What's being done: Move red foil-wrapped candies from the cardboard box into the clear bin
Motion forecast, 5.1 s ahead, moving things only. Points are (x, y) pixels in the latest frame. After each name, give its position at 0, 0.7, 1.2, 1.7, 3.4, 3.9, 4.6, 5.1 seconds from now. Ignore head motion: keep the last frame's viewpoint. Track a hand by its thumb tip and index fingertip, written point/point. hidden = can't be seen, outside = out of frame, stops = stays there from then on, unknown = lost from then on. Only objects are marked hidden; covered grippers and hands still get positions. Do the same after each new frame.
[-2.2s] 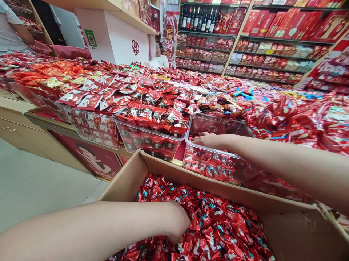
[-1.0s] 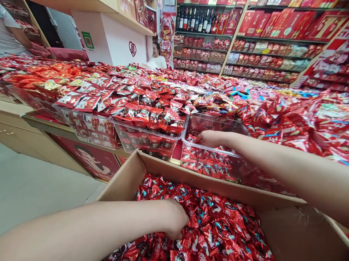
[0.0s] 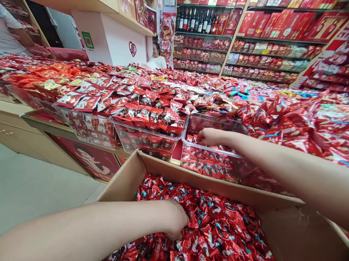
red foil-wrapped candy: hidden (201, 221) (225, 194) (220, 189) hidden hidden hidden hidden
red foil-wrapped candy: hidden hidden hidden hidden hidden hidden (223, 197) (226, 207)
left hand: (180, 241)/(179, 228) (196, 231)/(200, 220) (225, 205)/(221, 189) (222, 197)/(219, 177) (172, 235)/(173, 234) unknown
right hand: (203, 143)/(198, 143) (227, 184)/(215, 184) (234, 192)/(232, 196) (237, 192)/(230, 183) (211, 153)/(218, 156) (213, 157)/(214, 156) (234, 175)/(229, 178) (227, 210)/(229, 211)

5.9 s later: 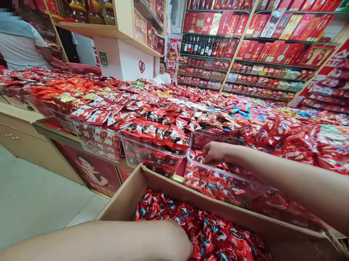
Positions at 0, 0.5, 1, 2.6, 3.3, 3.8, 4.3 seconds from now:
left hand: outside/(181, 258) outside/(184, 260) outside/(184, 256) (179, 259)/(178, 252) outside/(181, 253) outside/(178, 253) outside/(173, 257)
right hand: (203, 163)/(202, 158) (205, 164)/(205, 163) (206, 167)/(209, 166) (198, 166)/(198, 164) (198, 175)/(199, 166) (198, 165)/(200, 162) (218, 163)/(217, 164)

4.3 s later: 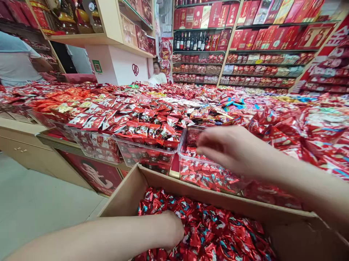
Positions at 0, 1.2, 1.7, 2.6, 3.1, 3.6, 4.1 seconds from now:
left hand: (170, 255)/(174, 248) outside/(198, 238) (185, 260)/(186, 241) (186, 260)/(183, 239) (184, 257)/(181, 236) outside (183, 254)/(190, 251)

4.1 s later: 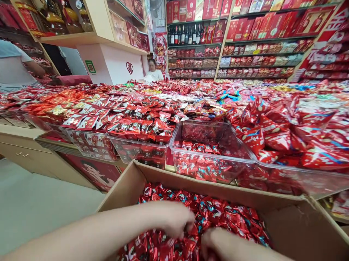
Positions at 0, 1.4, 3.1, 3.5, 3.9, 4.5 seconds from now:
red foil-wrapped candy: hidden (197, 218) (193, 232) (194, 231) (194, 230) (197, 216)
left hand: (178, 238)/(186, 235) (208, 197)/(206, 193) (205, 223)/(208, 214) (204, 225)/(207, 215) (204, 223)/(207, 215) (204, 195)/(202, 189)

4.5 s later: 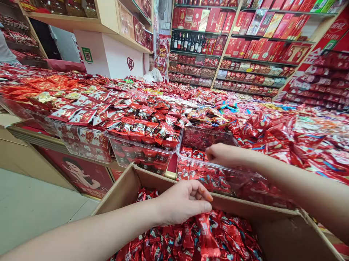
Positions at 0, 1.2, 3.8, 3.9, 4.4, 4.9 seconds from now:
red foil-wrapped candy: (207, 233) (213, 199) hidden hidden hidden hidden
left hand: (213, 209)/(210, 202) (214, 193)/(210, 188) outside/(181, 241) outside/(179, 243) outside (208, 229)/(200, 224)
right hand: (209, 165)/(212, 164) (224, 220)/(221, 215) (209, 153)/(210, 151) (207, 148)/(208, 146) (216, 234)/(223, 238) (210, 241)/(207, 235)

